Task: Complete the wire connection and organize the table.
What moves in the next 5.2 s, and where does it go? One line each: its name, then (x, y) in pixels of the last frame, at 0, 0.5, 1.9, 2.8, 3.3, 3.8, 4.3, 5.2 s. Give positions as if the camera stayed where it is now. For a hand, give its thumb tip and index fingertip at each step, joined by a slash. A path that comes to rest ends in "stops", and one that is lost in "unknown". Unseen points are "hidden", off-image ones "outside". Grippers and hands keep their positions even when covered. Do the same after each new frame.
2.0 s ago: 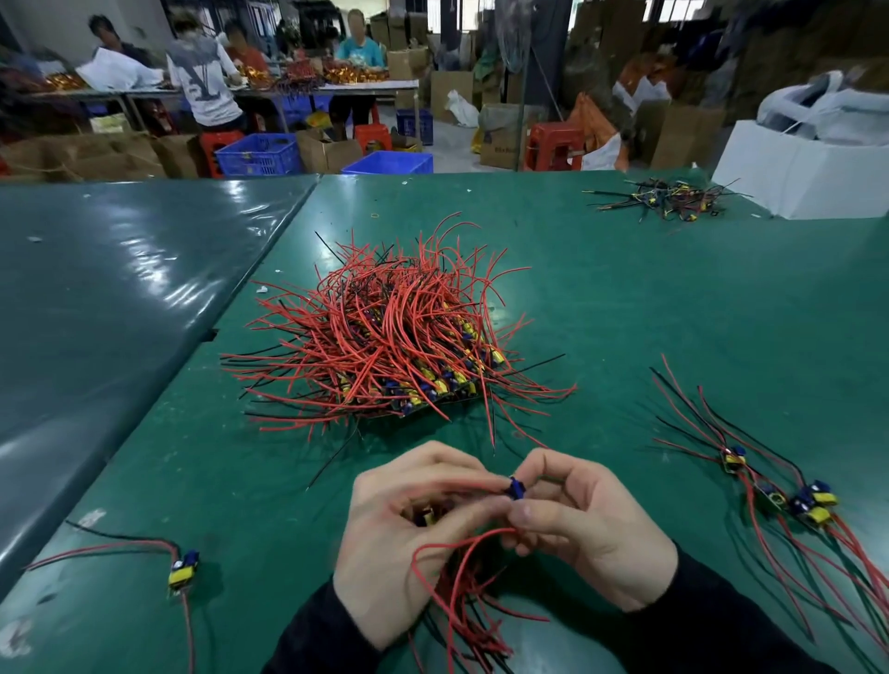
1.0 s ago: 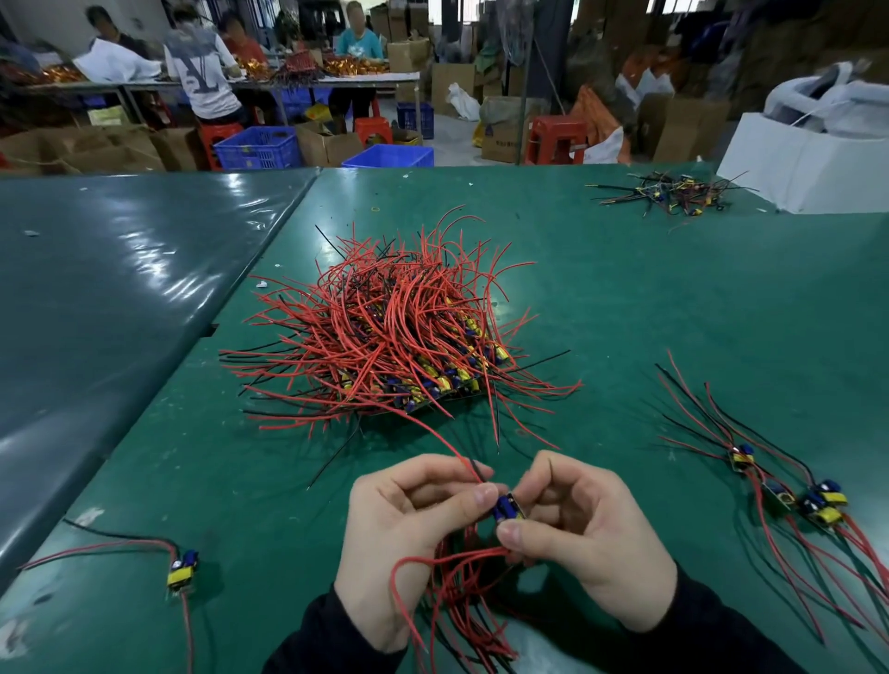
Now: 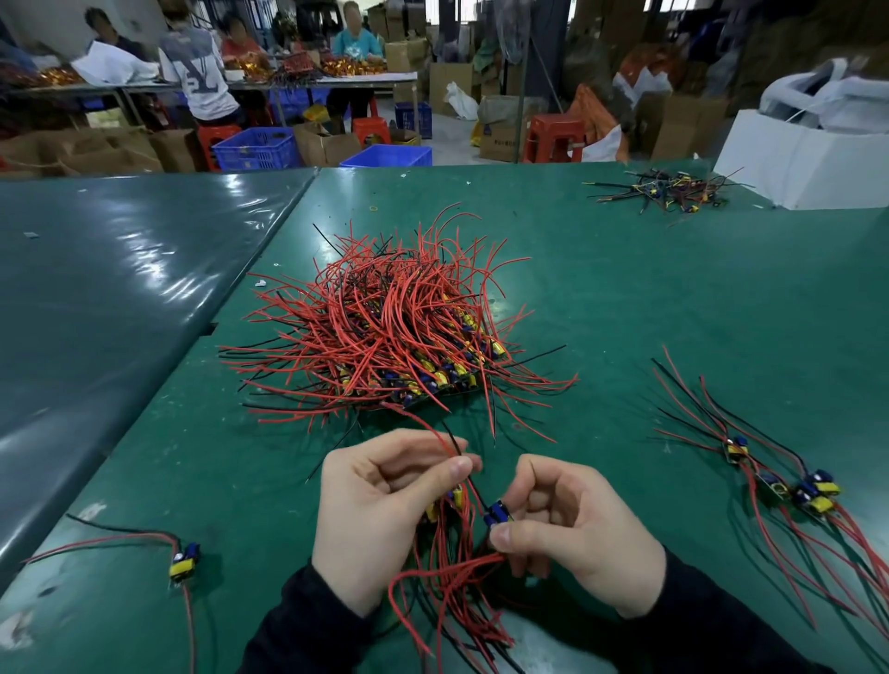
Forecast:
blue and yellow circuit module with red and black wires: (496, 516) (517, 540) (516, 555) (510, 572) (509, 586) (499, 595) (526, 529) (520, 518)
left hand: (477, 473)/(470, 455) (469, 463)/(469, 443) (454, 449)/(452, 472) (417, 431)/(420, 423) (416, 430)/(415, 428) (321, 386)/(346, 385) (517, 497)/(516, 470) (422, 431)/(445, 443)
right hand: (489, 543)/(514, 511) (475, 499)/(493, 535) (482, 516)/(500, 551) (473, 539)/(495, 568) (470, 548)/(493, 573) (462, 559)/(477, 584) (497, 485)/(504, 517) (482, 502)/(486, 518)

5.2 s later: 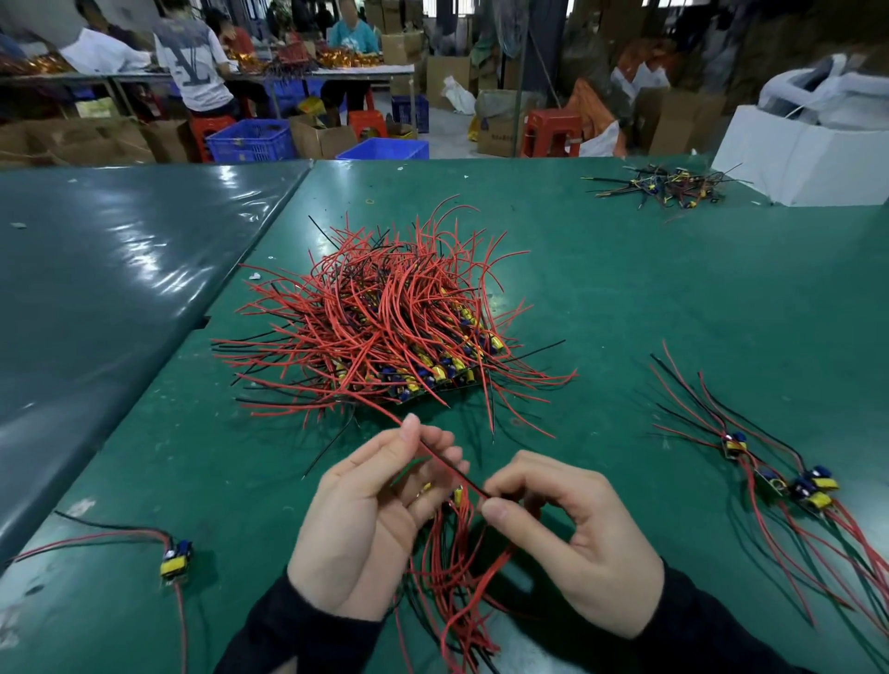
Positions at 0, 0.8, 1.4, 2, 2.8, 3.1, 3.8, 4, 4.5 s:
blue and yellow circuit module with red and black wires: (520, 514) (521, 521) (512, 538) (506, 524) (515, 536) (512, 547) (530, 496) (536, 495) (521, 491)
left hand: (420, 427)/(444, 439) (367, 387)/(365, 449) (369, 401)/(360, 425) (496, 468)/(517, 457) (358, 395)/(398, 405) (363, 393)/(383, 386) (536, 538)/(542, 542) (532, 502)/(553, 548) (512, 521)/(512, 521)
right hand: (481, 498)/(485, 515) (483, 509)/(492, 523) (474, 521)/(482, 536) (487, 497)/(484, 514) (479, 515)/(482, 533) (476, 531)/(481, 547) (515, 472)/(511, 479) (519, 470)/(517, 475) (522, 476)/(508, 466)

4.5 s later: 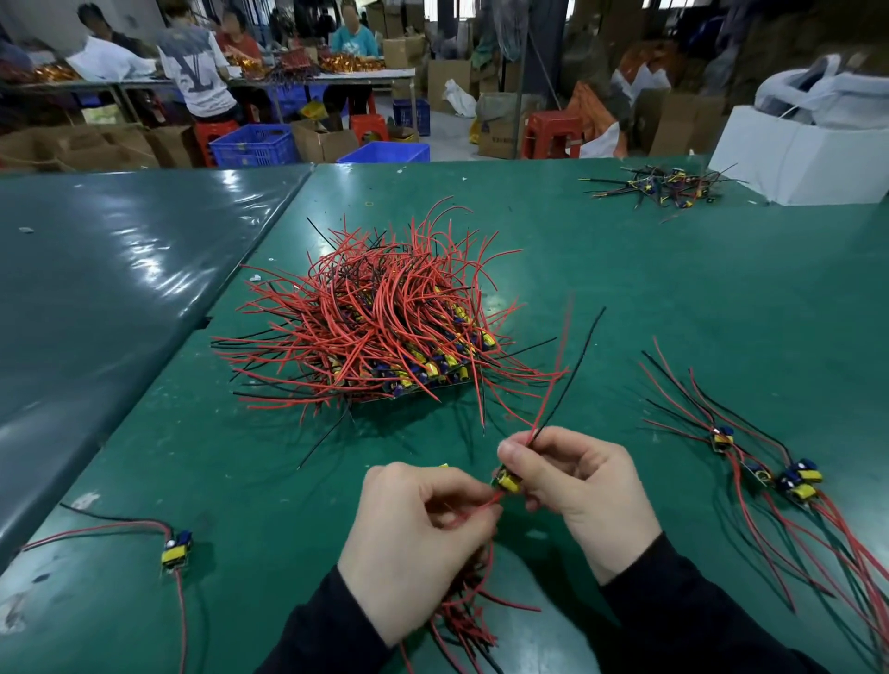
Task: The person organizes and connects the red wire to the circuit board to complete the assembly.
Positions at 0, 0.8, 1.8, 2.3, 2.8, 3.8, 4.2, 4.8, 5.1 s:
blue and yellow circuit module with red and black wires: (508, 479) (557, 416) (512, 456) (502, 447) (513, 427) (547, 405) (544, 409) (585, 383) (583, 386)
left hand: (501, 509)/(501, 509) (556, 553)/(520, 547) (491, 481)/(491, 493) (495, 467)/(485, 499) (503, 480)/(498, 511) (506, 463)/(511, 481) (501, 461)/(501, 474) (495, 471)/(503, 495) (484, 463)/(475, 494)
right hand: (507, 464)/(496, 456) (543, 425)/(538, 410) (519, 450)/(496, 450) (486, 477)/(488, 489) (492, 461)/(486, 467) (527, 433)/(507, 441) (532, 437)/(511, 436) (565, 412)/(554, 411) (556, 416)/(548, 416)

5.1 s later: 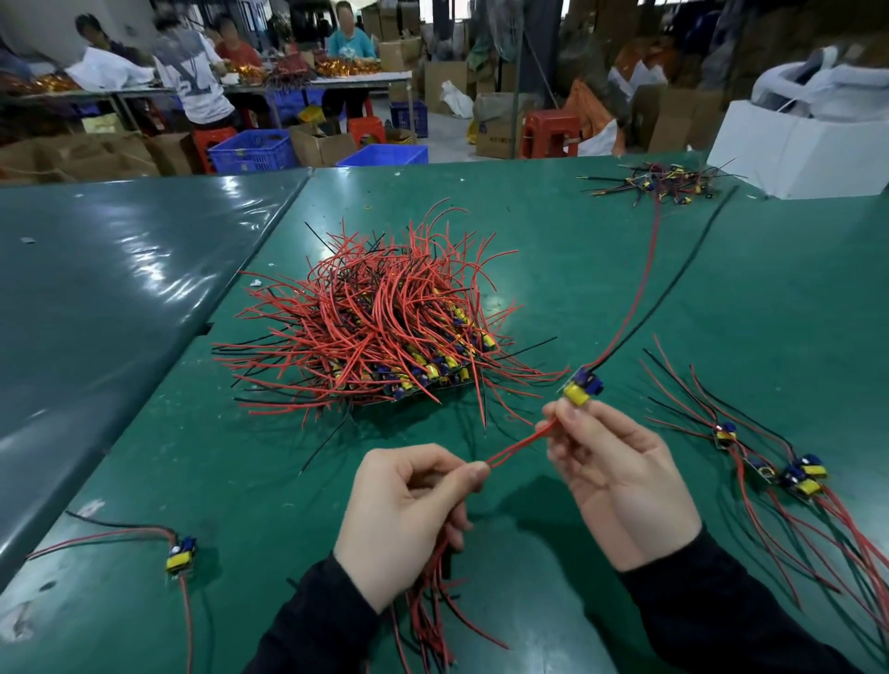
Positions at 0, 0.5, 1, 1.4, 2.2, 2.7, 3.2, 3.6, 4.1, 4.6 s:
blue and yellow circuit module with red and black wires: (582, 388) (586, 376) (603, 376) (613, 372) (524, 422) (579, 389) (704, 339) (568, 389) (464, 473) (461, 466)
left hand: (485, 466)/(477, 497) (496, 477)/(501, 508) (493, 480)/(494, 509) (482, 475)/(484, 507) (514, 462)/(527, 494) (527, 481)/(528, 510) (519, 505)/(520, 545) (427, 455)/(409, 488) (463, 443)/(495, 452) (450, 438)/(486, 444)
right hand: (556, 418)/(548, 418) (567, 404)/(553, 413) (581, 399)/(566, 410) (590, 393)/(573, 399) (508, 459)/(502, 466) (564, 410)/(550, 415) (676, 349)/(656, 352) (560, 422)/(542, 435) (473, 497)/(469, 528) (477, 483)/(485, 519)

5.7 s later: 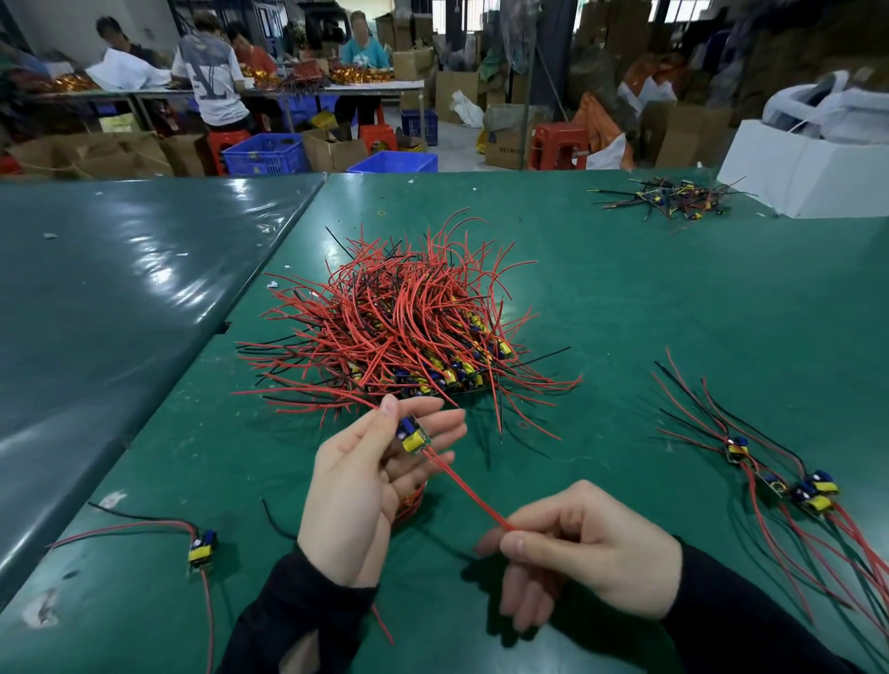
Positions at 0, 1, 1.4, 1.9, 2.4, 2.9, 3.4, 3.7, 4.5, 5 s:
blue and yellow circuit module with red and black wires: (411, 435) (473, 498) (455, 532) (474, 509) (503, 462) (420, 417) (440, 434) (427, 432) (764, 379) (710, 453)
small bunch of wired circuit modules: (408, 503) (408, 503) (408, 503) (408, 503) (408, 503) (408, 503) (408, 503) (408, 503) (408, 503) (393, 481)
left hand: (397, 402)/(444, 410) (454, 435)/(500, 446) (368, 390)/(419, 395) (202, 373)/(270, 343) (526, 479)/(537, 477) (425, 412)/(460, 418) (453, 431)/(484, 430) (442, 429)/(468, 418) (469, 465)/(473, 460) (395, 490)/(407, 456)
right hand: (495, 540)/(469, 553) (461, 540)/(477, 562) (457, 555)/(459, 599) (475, 539)/(474, 579) (501, 498)/(497, 533) (486, 552)/(494, 619) (511, 589)/(553, 655) (515, 578)/(511, 520) (755, 378)/(751, 416) (756, 400)/(823, 447)

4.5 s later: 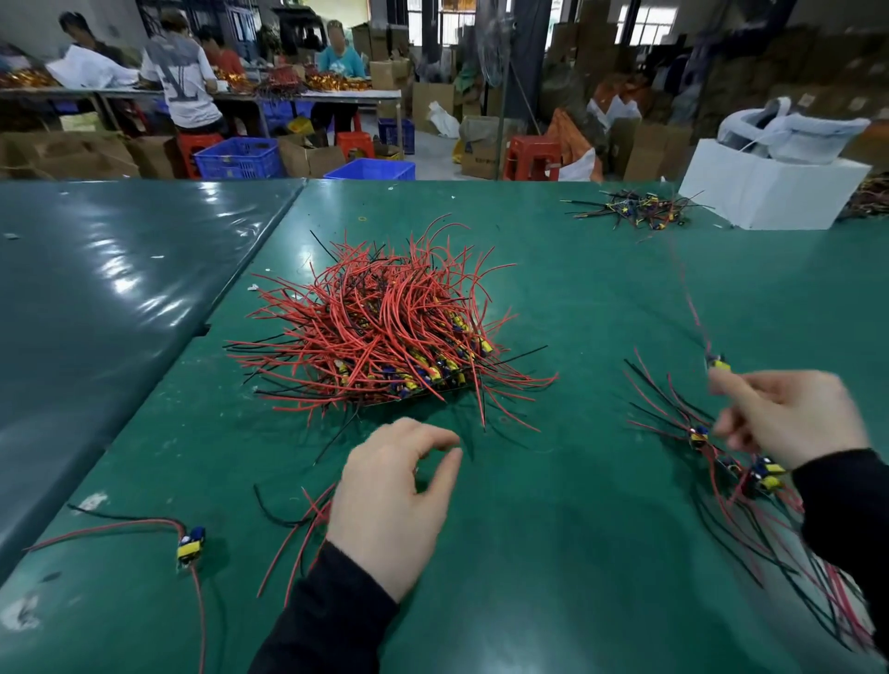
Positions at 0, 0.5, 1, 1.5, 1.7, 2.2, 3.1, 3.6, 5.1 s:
blue and yellow circuit module with red and black wires: (718, 367) (672, 435) stops
small bunch of wired circuit modules: (322, 507) (381, 474) (470, 449) (476, 450) (469, 457) (465, 466) (476, 437) (479, 454) (484, 472)
left hand: (456, 455)/(459, 450) (383, 483)/(394, 451) (484, 468)/(471, 385) (485, 449)/(460, 421) (483, 470)/(469, 470) (477, 481)/(468, 462) (445, 440)/(459, 438) (462, 471)/(462, 449) (462, 473)/(468, 465)
right hand: (712, 370)/(709, 405) (713, 389)/(771, 430) (463, 468)/(476, 480) (481, 459)/(472, 481) (472, 462)/(474, 485) (485, 482)/(480, 467) (491, 454)/(490, 450) (486, 465)/(478, 462) (488, 470)/(475, 472)

